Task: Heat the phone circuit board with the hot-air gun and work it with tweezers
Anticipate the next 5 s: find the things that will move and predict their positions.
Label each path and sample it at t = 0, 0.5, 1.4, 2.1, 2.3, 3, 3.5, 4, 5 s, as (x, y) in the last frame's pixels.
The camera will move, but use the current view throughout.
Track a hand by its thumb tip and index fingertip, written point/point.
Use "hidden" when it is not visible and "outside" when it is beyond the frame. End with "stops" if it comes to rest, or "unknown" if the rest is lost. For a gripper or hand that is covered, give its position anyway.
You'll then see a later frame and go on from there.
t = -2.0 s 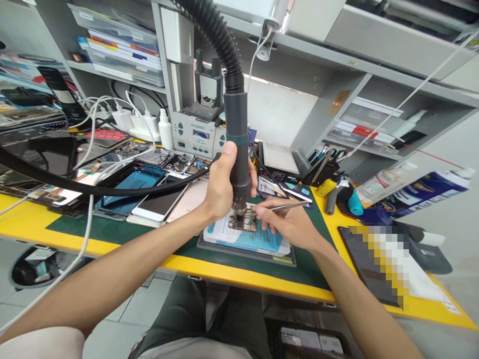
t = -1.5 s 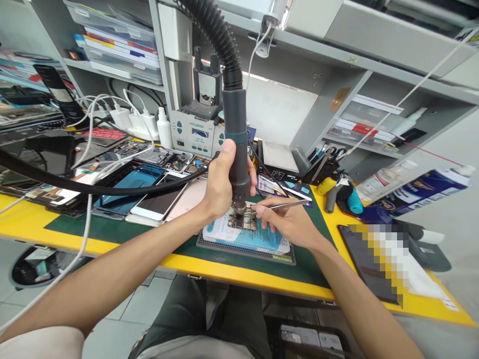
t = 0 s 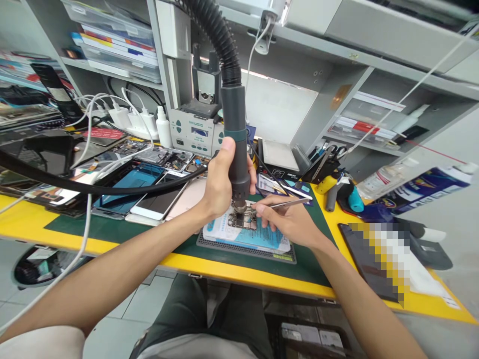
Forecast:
dark gray hot-air gun: (237, 150) (237, 149) (237, 149) (235, 148) (235, 148) (235, 150) (231, 151) (260, 147) (260, 155)
left hand: (224, 132)/(254, 166) (222, 133)/(253, 166) (223, 130)/(253, 164) (227, 131)/(250, 165) (226, 130)/(251, 165) (230, 132)/(249, 166) (223, 134)/(248, 168) (260, 125)/(273, 165) (259, 136)/(271, 173)
right hand: (255, 206)/(252, 213) (255, 206)/(254, 213) (255, 206)/(253, 212) (255, 206)/(253, 214) (255, 205)/(253, 214) (254, 205)/(251, 213) (261, 201)/(258, 211) (268, 210)/(271, 212) (265, 211)/(268, 217)

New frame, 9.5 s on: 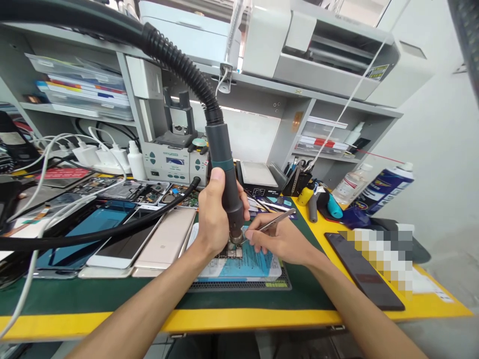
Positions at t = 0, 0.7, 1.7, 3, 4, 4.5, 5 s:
dark gray hot-air gun: (227, 178) (226, 179) (226, 180) (217, 174) (219, 176) stops
left hand: (217, 162)/(243, 193) (216, 161)/(243, 195) (216, 162)/(243, 196) (205, 159)/(235, 185) (207, 160)/(237, 187) (209, 161)/(239, 188) (211, 161)/(240, 189)

